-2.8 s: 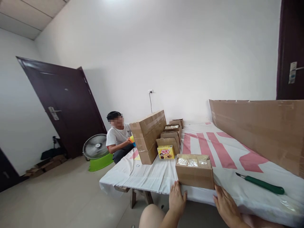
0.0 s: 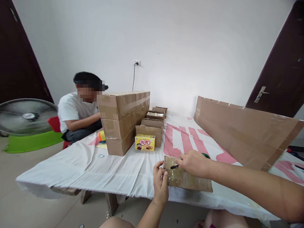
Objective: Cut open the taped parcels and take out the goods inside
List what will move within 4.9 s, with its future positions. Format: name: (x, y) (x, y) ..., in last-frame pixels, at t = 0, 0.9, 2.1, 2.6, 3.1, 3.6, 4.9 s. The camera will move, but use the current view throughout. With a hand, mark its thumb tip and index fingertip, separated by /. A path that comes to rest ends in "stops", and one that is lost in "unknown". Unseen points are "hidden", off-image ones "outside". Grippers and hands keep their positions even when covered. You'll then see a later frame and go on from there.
small taped cardboard parcel: (187, 177) (195, 184) (189, 171) (188, 170) (186, 172) (193, 185) (195, 180)
green utility knife: (191, 161) (203, 170) (230, 168) (231, 188) stops
left hand: (166, 171)/(167, 177) (172, 175)/(175, 180) (172, 175)/(175, 173) (178, 180)/(177, 177) (170, 172)/(171, 171) (172, 172)/(177, 167) (172, 170)/(177, 163)
right hand: (180, 165)/(179, 164) (195, 173)/(191, 173) (224, 164)/(220, 163) (213, 159)/(211, 163) (180, 157)/(181, 160) (191, 164)/(191, 168) (218, 163)/(213, 166)

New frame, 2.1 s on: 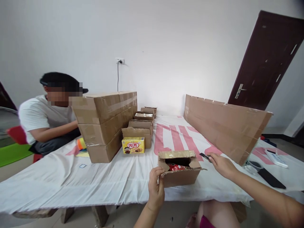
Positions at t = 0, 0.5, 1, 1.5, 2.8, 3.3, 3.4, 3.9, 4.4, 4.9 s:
small taped cardboard parcel: (179, 169) (177, 168) (176, 170) (182, 182) (185, 176) (183, 176) (183, 174) (176, 165) (177, 170) (176, 170)
green utility knife: (214, 161) (215, 179) stops
left hand: (161, 175)/(165, 173) (167, 180)/(166, 177) (158, 173)/(160, 172) (162, 173)/(166, 167) (162, 171)/(166, 163) (162, 170)/(165, 163) (164, 170)/(165, 161) (175, 182)/(176, 170) (161, 167)/(156, 158) (164, 169)/(160, 159)
right hand: (210, 157)/(207, 157) (201, 154)/(200, 158) (170, 157)/(170, 159) (180, 162)/(180, 165) (204, 158)/(200, 161) (200, 166)/(199, 170) (202, 164)/(201, 168) (196, 168)/(194, 166) (193, 159)/(192, 156) (184, 163)/(181, 162)

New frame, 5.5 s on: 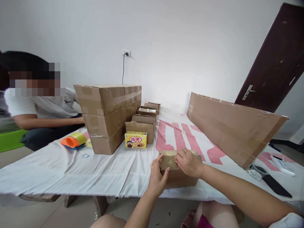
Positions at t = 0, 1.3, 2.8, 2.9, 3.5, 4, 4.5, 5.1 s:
small taped cardboard parcel: (179, 170) (179, 169) (182, 176) (183, 177) (188, 180) (187, 180) (191, 182) (186, 176)
green utility knife: (223, 184) (223, 184) (223, 184) (223, 184) (223, 184) (223, 184) (223, 184) (217, 182)
left hand: (166, 168)/(163, 156) (166, 167)/(163, 155) (166, 173)/(168, 159) (168, 173)/(171, 165) (170, 175)/(172, 172) (170, 175)/(170, 176) (170, 174)/(169, 176) (169, 166)/(169, 164)
right hand: (177, 160)/(177, 161) (181, 143)/(180, 143) (185, 165)/(185, 169) (185, 169)/(185, 174) (183, 177)/(177, 170) (178, 174)/(178, 177) (200, 154)/(192, 151) (218, 183)/(214, 177)

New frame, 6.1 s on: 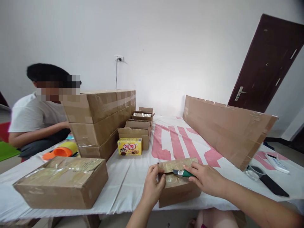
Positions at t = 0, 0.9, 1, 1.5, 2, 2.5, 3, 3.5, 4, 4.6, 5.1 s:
green utility knife: (188, 174) (182, 171) (182, 171) (181, 171) (178, 170) (179, 168) (182, 165) (183, 166) (191, 169) stops
right hand: (191, 177)/(183, 168) (183, 174)/(178, 165) (183, 172)/(178, 166) (183, 176)/(179, 165) (179, 174)/(177, 163) (178, 170)/(176, 163) (183, 170)/(177, 161) (180, 168)/(176, 166) (180, 161)/(186, 169) (179, 163)/(188, 169) (180, 163)/(187, 172)

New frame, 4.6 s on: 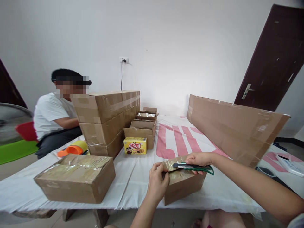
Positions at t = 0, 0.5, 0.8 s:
right hand: (183, 162)/(192, 169) (184, 163)/(191, 171) (184, 163)/(188, 173)

